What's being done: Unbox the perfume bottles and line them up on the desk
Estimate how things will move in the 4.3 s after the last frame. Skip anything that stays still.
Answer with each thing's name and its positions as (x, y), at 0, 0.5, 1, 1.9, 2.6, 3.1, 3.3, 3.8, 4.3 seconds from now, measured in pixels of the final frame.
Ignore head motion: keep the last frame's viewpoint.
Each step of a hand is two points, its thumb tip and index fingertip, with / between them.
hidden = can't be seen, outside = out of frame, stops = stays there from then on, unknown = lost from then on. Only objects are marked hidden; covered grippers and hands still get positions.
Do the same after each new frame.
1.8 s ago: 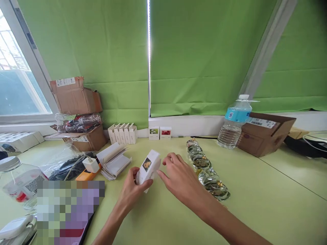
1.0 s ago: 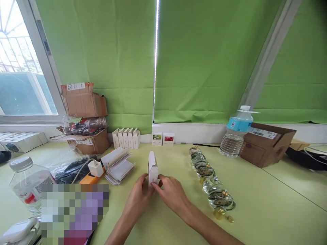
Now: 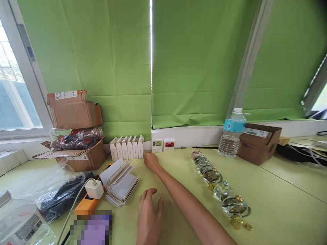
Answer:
white perfume box with red picture: (169, 145) (169, 145) (166, 148) (186, 220) (199, 235) (203, 238) (195, 228) (195, 228) (198, 230)
left hand: (160, 199)/(159, 192) (163, 202)/(163, 197) (164, 202)/(163, 198) (194, 240)/(179, 198) outside/(201, 211) outside/(202, 210) outside/(191, 204) (198, 244)/(189, 202) outside/(192, 203)
right hand: (145, 159)/(147, 155) (169, 150)/(167, 138) (170, 153)/(168, 148) (198, 209)/(186, 196) (215, 238)/(195, 205) (221, 233)/(205, 222) (214, 214)/(200, 190) (220, 229)/(208, 223) (218, 225)/(231, 243)

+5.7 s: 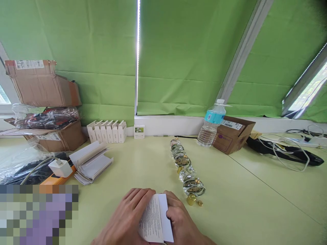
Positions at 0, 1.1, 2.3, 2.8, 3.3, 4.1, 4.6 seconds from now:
white perfume box with red picture: (152, 219) (152, 219) (136, 197) (118, 201) (116, 174) stops
round perfume bottle with red label and gold cap: hidden hidden (177, 186) (169, 197) (169, 188) (170, 192) (162, 169)
white cardboard insert: (165, 218) (165, 218) (161, 190) (152, 203) (123, 169) (112, 172) (115, 170)
left hand: (158, 243)/(158, 195) (156, 244)/(159, 198) (139, 213)/(142, 178) (149, 227)/(149, 185) (128, 179)/(116, 160) (123, 176)/(106, 153) (122, 177)/(111, 156)
right hand: (155, 224)/(168, 229) (152, 223)/(167, 226) (178, 190)/(177, 193) (170, 199)/(174, 206) (178, 185)/(186, 194) (178, 187)/(187, 196) (167, 161)/(169, 162)

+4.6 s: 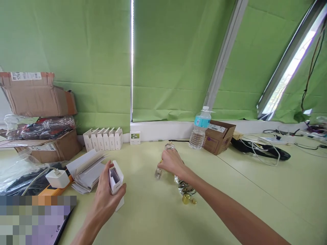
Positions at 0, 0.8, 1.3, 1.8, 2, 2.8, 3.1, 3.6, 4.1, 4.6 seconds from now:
white perfume box with red picture: (117, 181) (117, 180) (117, 180) (117, 180) (117, 180) (117, 180) (117, 180) (118, 180) (119, 179) (127, 182)
round perfume bottle with red label and gold cap: (159, 172) (153, 149) stops
white cardboard insert: (115, 176) (116, 177) (116, 176) (116, 177) (117, 176) (117, 177) (117, 176) (117, 176) (118, 175) (126, 175)
left hand: (122, 182)/(111, 162) (123, 181)/(114, 162) (123, 181)/(114, 162) (123, 181)/(114, 163) (124, 181)/(114, 163) (124, 182)/(115, 163) (124, 182)/(115, 162) (124, 182)/(115, 162) (126, 183)/(112, 162) (134, 191)/(121, 170)
right hand: (163, 164)/(165, 164) (152, 144)/(155, 142) unknown

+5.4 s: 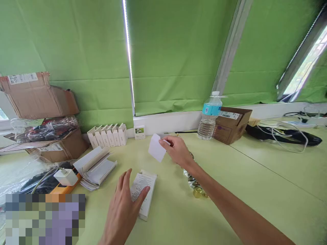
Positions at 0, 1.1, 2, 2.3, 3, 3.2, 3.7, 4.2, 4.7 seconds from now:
white perfume box with red picture: (144, 193) (144, 193) (144, 193) (144, 193) (144, 193) (144, 193) (144, 193) (144, 193) (137, 222)
white cardboard insert: (157, 148) (131, 162) (105, 163) (99, 163) (100, 167) stops
left hand: (143, 187)/(131, 170) (114, 167)/(106, 164) (101, 174)/(96, 163) (97, 172)/(91, 165) (99, 170)/(87, 168) (100, 170)/(87, 168) (104, 170)/(95, 166) (101, 175)/(100, 180) (106, 174)/(104, 177)
right hand: (160, 141)/(160, 146) (147, 164)/(147, 165) (144, 163)/(142, 167) (145, 163)/(143, 167) (144, 167)/(143, 173) (143, 168)/(142, 174) (143, 171)/(142, 176) (144, 175)/(142, 180) (147, 189)/(147, 192)

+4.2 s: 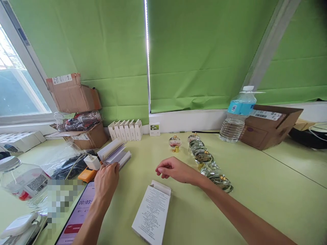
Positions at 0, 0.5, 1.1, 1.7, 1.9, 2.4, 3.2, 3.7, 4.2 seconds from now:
white perfume box with red picture: (152, 212) (152, 212) (151, 189) (150, 165) (150, 160) (143, 137) (143, 130) stops
white perfume box with green picture: (154, 129) (154, 129) (154, 129) (154, 129) (154, 129) (154, 129) (154, 129) (149, 146) (148, 174)
left hand: (120, 165)/(119, 169) (125, 164)/(122, 167) (145, 167)/(147, 170) (150, 178)/(148, 175) (149, 176)/(148, 169) (146, 176)/(149, 173) (148, 175)/(151, 176) (144, 173)/(142, 164) (154, 182)/(148, 162)
right hand: (159, 170)/(157, 175) (162, 184)/(162, 187) (161, 178)/(164, 183) (152, 176)/(155, 168) (152, 168)/(154, 161) (146, 140)/(148, 139) (156, 135)/(152, 126) (150, 149)/(150, 145) (152, 167)/(149, 161)

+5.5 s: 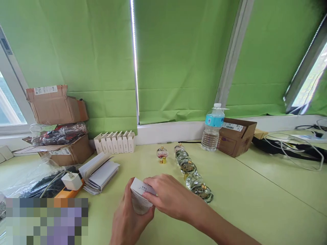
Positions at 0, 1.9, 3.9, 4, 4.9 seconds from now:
left hand: (147, 203)/(133, 180) (145, 198)/(142, 183) (130, 203)/(135, 186) stops

